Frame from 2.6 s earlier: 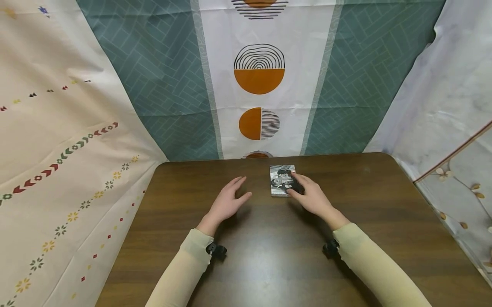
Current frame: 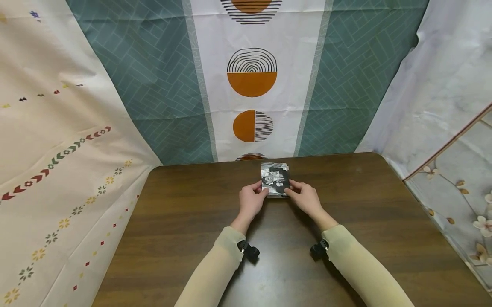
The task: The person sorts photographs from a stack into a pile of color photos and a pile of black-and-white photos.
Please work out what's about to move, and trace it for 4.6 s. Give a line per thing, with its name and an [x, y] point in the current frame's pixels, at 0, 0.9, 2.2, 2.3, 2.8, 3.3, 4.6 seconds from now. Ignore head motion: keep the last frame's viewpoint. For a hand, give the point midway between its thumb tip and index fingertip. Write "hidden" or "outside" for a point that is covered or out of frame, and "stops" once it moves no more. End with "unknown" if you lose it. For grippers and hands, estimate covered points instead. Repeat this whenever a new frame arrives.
black-and-white photo with bright streaks: [275, 180] [234, 187] [213, 194] stops
left hand: [263, 185] [222, 197] [200, 204] [200, 204] [200, 204] [200, 204] [244, 197]
right hand: [285, 185] [244, 193] [221, 200] [221, 200] [222, 199] [221, 199] [265, 197]

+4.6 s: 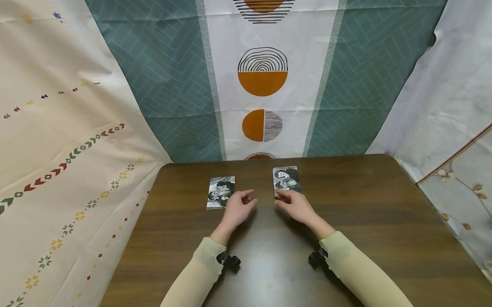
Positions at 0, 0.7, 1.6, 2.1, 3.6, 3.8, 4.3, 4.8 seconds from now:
black-and-white portrait photo: [287, 181] [287, 181] [286, 181] [287, 181] [285, 181] [280, 182] [267, 182] [255, 183]
left hand: [252, 196] [273, 191] [274, 189] [275, 189] [270, 190] [266, 190] [253, 190] [241, 191]
right hand: [274, 196] [299, 186] [297, 186] [298, 186] [294, 186] [289, 186] [277, 187] [265, 188]

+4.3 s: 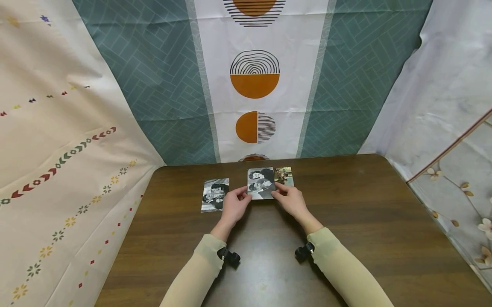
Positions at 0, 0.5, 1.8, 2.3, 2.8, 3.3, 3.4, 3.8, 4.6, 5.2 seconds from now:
black-and-white portrait photo: [261, 183] [249, 184] [217, 192] stops
left hand: [248, 192] [236, 192] [205, 202] [201, 204] stops
right hand: [271, 188] [259, 190] [228, 198] stops

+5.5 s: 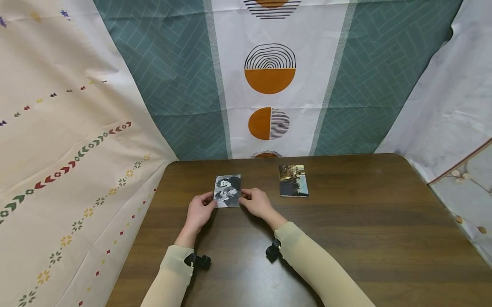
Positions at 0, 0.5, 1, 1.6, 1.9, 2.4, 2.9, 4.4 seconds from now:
left hand: [212, 198] [221, 194] [242, 191] [266, 193] [275, 191] [279, 187] stops
right hand: [238, 195] [242, 195] [258, 191] [286, 187] [301, 184] stops

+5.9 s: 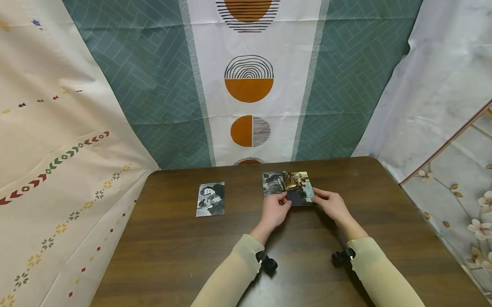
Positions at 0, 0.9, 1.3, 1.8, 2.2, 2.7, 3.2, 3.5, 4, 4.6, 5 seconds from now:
color photo: [299, 188] [318, 194] stops
left hand: [287, 197] [307, 204] [306, 204] [307, 205] [307, 205] [308, 204] [304, 200] [293, 199] [279, 199] [267, 198] [263, 197]
right hand: [310, 192] [330, 199] [330, 199] [330, 200] [330, 200] [331, 199] [328, 196] [323, 194] [312, 194] [302, 194] [293, 194]

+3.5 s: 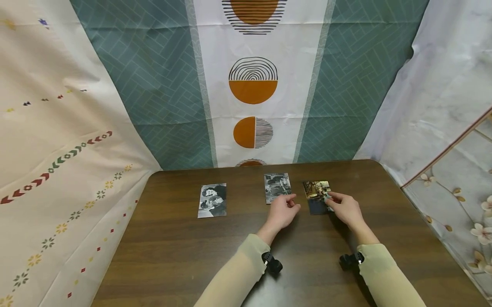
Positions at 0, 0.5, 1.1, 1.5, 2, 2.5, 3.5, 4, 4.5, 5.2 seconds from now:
left hand: [296, 201] [282, 200] [270, 199] [265, 199] stops
right hand: [325, 197] [314, 196] [304, 196] [296, 196] [291, 194] stops

